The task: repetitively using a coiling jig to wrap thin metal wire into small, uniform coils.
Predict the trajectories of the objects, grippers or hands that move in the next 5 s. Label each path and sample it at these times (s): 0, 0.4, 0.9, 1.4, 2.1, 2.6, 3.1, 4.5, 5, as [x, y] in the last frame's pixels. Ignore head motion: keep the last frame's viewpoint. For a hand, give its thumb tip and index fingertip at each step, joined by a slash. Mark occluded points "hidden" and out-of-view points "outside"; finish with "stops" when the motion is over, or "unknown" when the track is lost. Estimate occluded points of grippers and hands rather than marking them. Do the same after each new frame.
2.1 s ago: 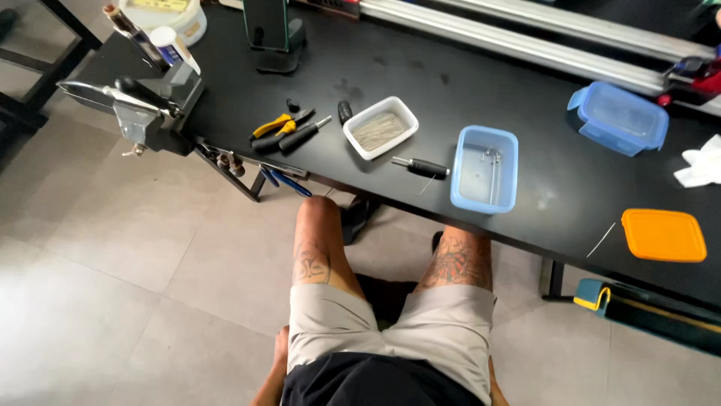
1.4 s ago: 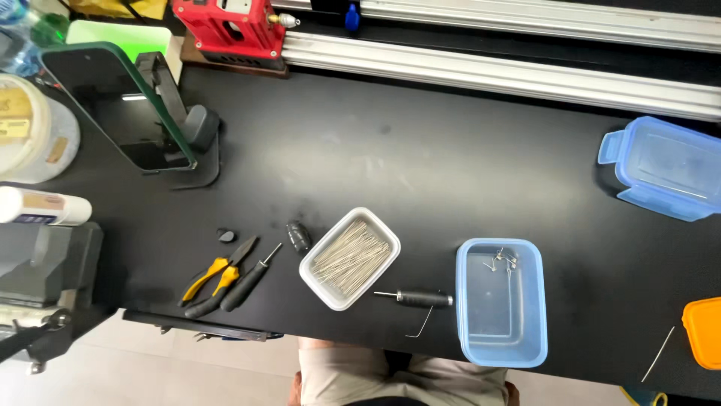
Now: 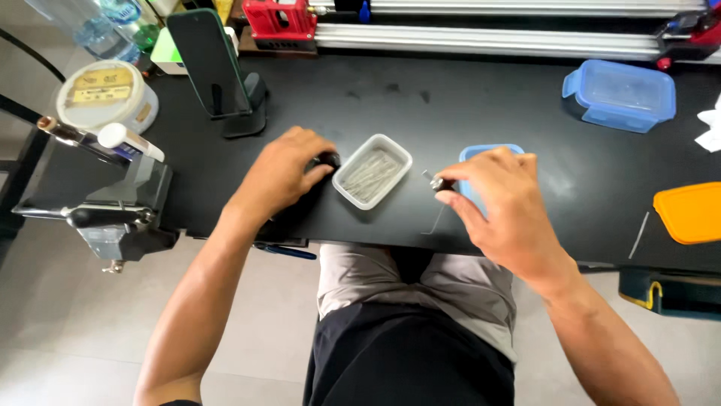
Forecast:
black-handled coiling mandrel with thin steel rod: [442, 183] [594, 264] [580, 315] [511, 342] [515, 312] [513, 316] [520, 328] [519, 315] [519, 322]
short black cylindrical winding tool: [328, 160] [408, 276] [409, 297] [410, 318] [414, 332] [425, 334] [437, 338] [480, 318] [485, 326]
thin metal wire: [437, 220] [437, 220] [492, 249] [521, 289] [547, 280] [545, 279] hidden hidden [566, 289]
left hand: [331, 169]/[335, 154] [448, 265]/[444, 255] [474, 269]/[469, 273] [506, 299]/[507, 284] [514, 292]/[514, 289] [520, 291]/[520, 290] [531, 299]/[529, 296] [541, 295]/[535, 281] [540, 299]/[539, 282]
right hand: [451, 195]/[453, 188] [614, 253]/[618, 245] [587, 297]/[583, 287] [511, 307]/[510, 306] [541, 294]/[550, 281] [541, 296]/[550, 280] [536, 302]/[553, 288] [554, 292]/[540, 276] [557, 294]/[535, 271]

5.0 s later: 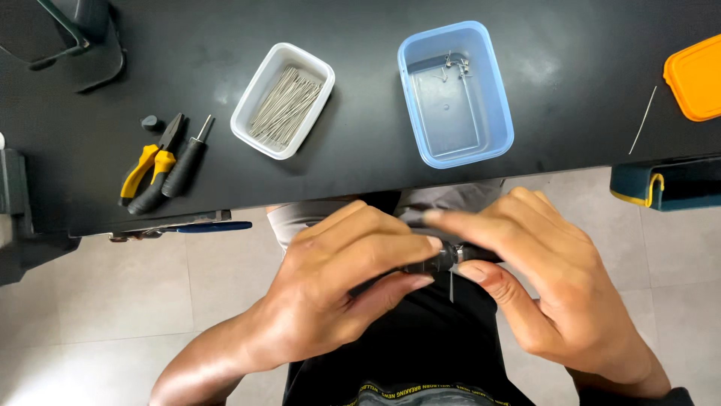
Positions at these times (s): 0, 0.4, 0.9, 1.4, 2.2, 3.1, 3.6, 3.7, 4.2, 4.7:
black-handled coiling mandrel with thin steel rod: [479, 254] [481, 253] [481, 251] [508, 201] [474, 165] [479, 178] [472, 205] [473, 209] [484, 220] [464, 227]
short black cylindrical winding tool: [429, 261] [420, 256] [416, 249] [371, 202] [275, 127] [346, 209] [380, 218] [381, 223] [420, 221] [413, 229]
thin metal wire: [452, 284] [454, 277] [446, 257] hidden hidden hidden hidden hidden hidden hidden
thin metal wire: hidden hidden hidden hidden hidden [412, 186] [426, 187] [428, 187] [441, 187] [431, 267]
left hand: [424, 280]/[429, 245] [420, 276]/[424, 246] [424, 269]/[440, 234] [377, 213]/[382, 190] [281, 96]/[276, 114] [399, 199]/[393, 210] [429, 218]/[422, 224] [428, 225]/[425, 222] [394, 184]/[396, 220] [408, 250]/[402, 208]
right hand: [471, 266]/[443, 215] [470, 268]/[453, 227] [463, 263]/[467, 235] [484, 210]/[493, 191] [456, 168]/[464, 153] [454, 189]/[469, 162] [455, 218]/[453, 193] [449, 222]/[454, 200] [450, 218]/[470, 205] [464, 232]/[418, 203]

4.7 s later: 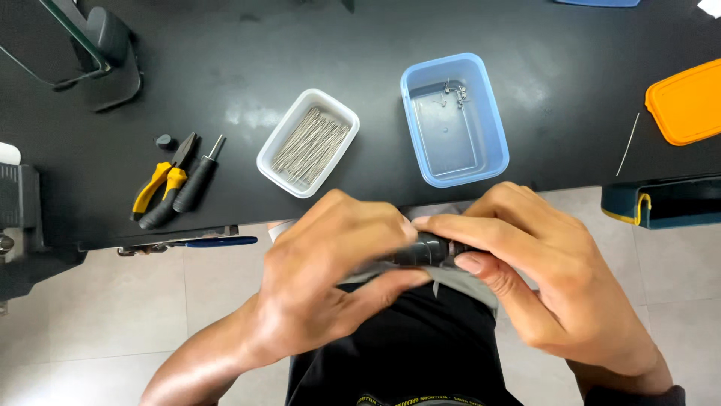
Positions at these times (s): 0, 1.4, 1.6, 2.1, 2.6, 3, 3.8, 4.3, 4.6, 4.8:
black-handled coiling mandrel with thin steel rod: [465, 249] [456, 249] [465, 248] [470, 229] [503, 170] [455, 164] [450, 218] [473, 239] [483, 251] [482, 251]
short black cylindrical winding tool: [419, 251] [407, 250] [415, 246] [408, 233] [295, 152] [296, 166] [372, 223] [417, 233] [427, 256] [423, 251]
thin metal wire: [436, 286] hidden hidden [436, 239] hidden hidden hidden hidden hidden hidden
thin metal wire: hidden hidden hidden hidden hidden hidden [426, 208] [434, 211] [439, 212] [467, 308]
left hand: [415, 271]/[408, 231] [419, 263]/[419, 232] [417, 239]/[421, 262] [415, 249]/[424, 219] [308, 146]/[298, 151] [310, 141]/[310, 151] [399, 239]/[402, 208] [392, 198]/[386, 288] [420, 266]/[415, 254] [408, 252]/[429, 255]
right hand: [465, 254]/[423, 226] [465, 251]/[423, 227] [466, 251]/[440, 236] [463, 238]/[454, 218] [486, 168]/[490, 158] [443, 168]/[444, 152] [415, 229]/[443, 206] [442, 236]/[458, 219] [447, 249]/[465, 229] [465, 270]/[438, 207]

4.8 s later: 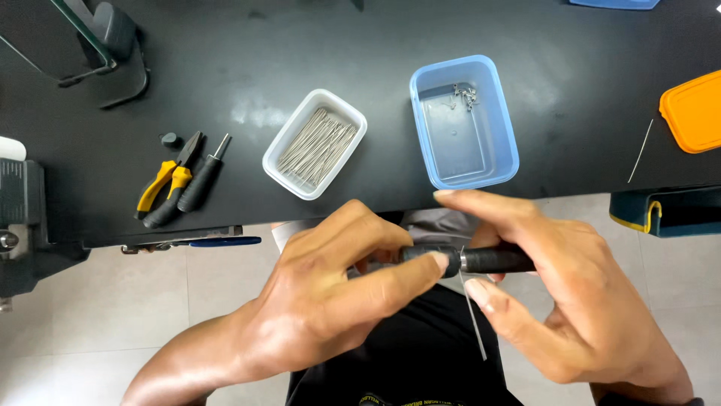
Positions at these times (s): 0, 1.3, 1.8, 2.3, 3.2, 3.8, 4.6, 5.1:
black-handled coiling mandrel with thin steel rod: [490, 261] [497, 255] [492, 263] [487, 270] [495, 181] [444, 193] [468, 227] [483, 230]
short black cylindrical winding tool: [430, 261] [428, 278] [421, 276] [419, 281] [287, 158] [337, 221] [376, 244] [394, 228]
thin metal wire: [474, 319] [446, 239] [449, 251] [449, 291] hidden hidden hidden hidden
left hand: [414, 261]/[437, 265] [417, 273]/[412, 286] [427, 283]/[427, 298] [400, 278]/[436, 256] [306, 137]/[301, 143] [388, 208]/[383, 219] [420, 244]/[417, 227] [394, 268]/[423, 195]
right hand: [472, 279]/[445, 215] [481, 278]/[449, 264] [494, 283]/[454, 271] [480, 287]/[469, 258] [476, 183]/[482, 168] [428, 203]/[438, 179] [433, 241]/[452, 213] [442, 234]/[473, 214]

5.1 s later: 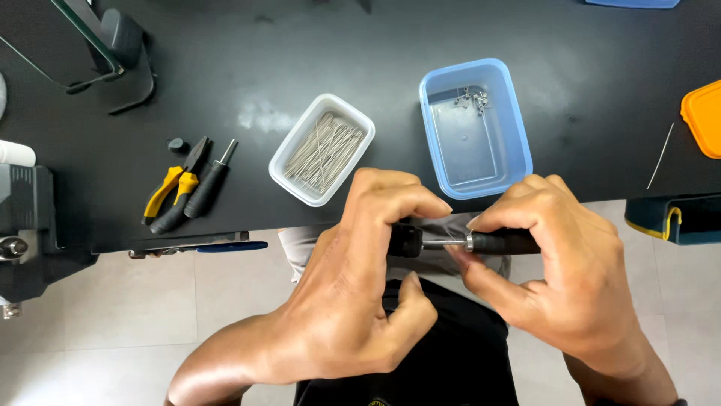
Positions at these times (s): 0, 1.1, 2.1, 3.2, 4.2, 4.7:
black-handled coiling mandrel with thin steel rod: [496, 241] [496, 260] [500, 260] [546, 178] [456, 207] [463, 241]
short black cylindrical winding tool: [404, 240] [440, 261] [432, 265] [325, 180] [350, 239] [399, 242]
thin metal wire: hidden [459, 219] [465, 290] hidden hidden hidden
thin metal wire: hidden hidden hidden hidden [418, 215] [436, 230]
left hand: [404, 280]/[435, 208] [428, 258]/[411, 275] [436, 290]/[433, 254] [346, 197]/[344, 163] [406, 229]/[395, 240] [411, 266]/[425, 207]
right hand: [453, 244]/[486, 225] [488, 272]/[460, 247] [489, 280]/[471, 232] [520, 186]/[526, 171] [438, 215]/[449, 190] [429, 245]/[452, 228]

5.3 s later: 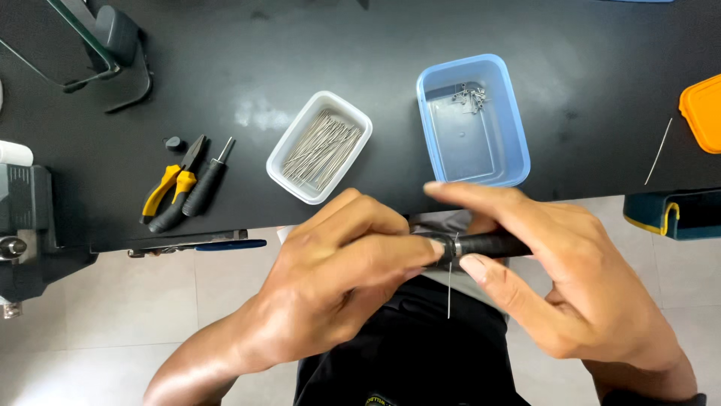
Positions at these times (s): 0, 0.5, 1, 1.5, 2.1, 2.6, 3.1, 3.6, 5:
black-handled coiling mandrel with thin steel rod: [488, 245] [482, 255] [481, 269] [478, 268] [489, 261] [542, 160] [468, 170] [457, 218] hidden
short black cylindrical winding tool: [434, 249] [429, 262] [426, 275] [421, 271] [414, 268] [304, 152] [312, 192] [359, 239] [416, 248]
thin metal wire: hidden hidden hidden hidden hidden hidden hidden [424, 217] [431, 202]
left hand: [410, 255]/[431, 246] [428, 284]/[434, 230] [417, 286]/[431, 240] [422, 301]/[427, 247] [420, 295]/[432, 247] [322, 168]/[321, 127] [353, 171]/[353, 171] [416, 235]/[411, 236] [417, 242]/[415, 232]
right hand: [471, 266]/[439, 197] [476, 265]/[435, 220] [479, 279]/[438, 247] [476, 276]/[435, 240] [478, 278]/[471, 243] [515, 161]/[527, 148] [450, 181]/[460, 158] [439, 234]/[439, 208] [476, 248]/[432, 231]

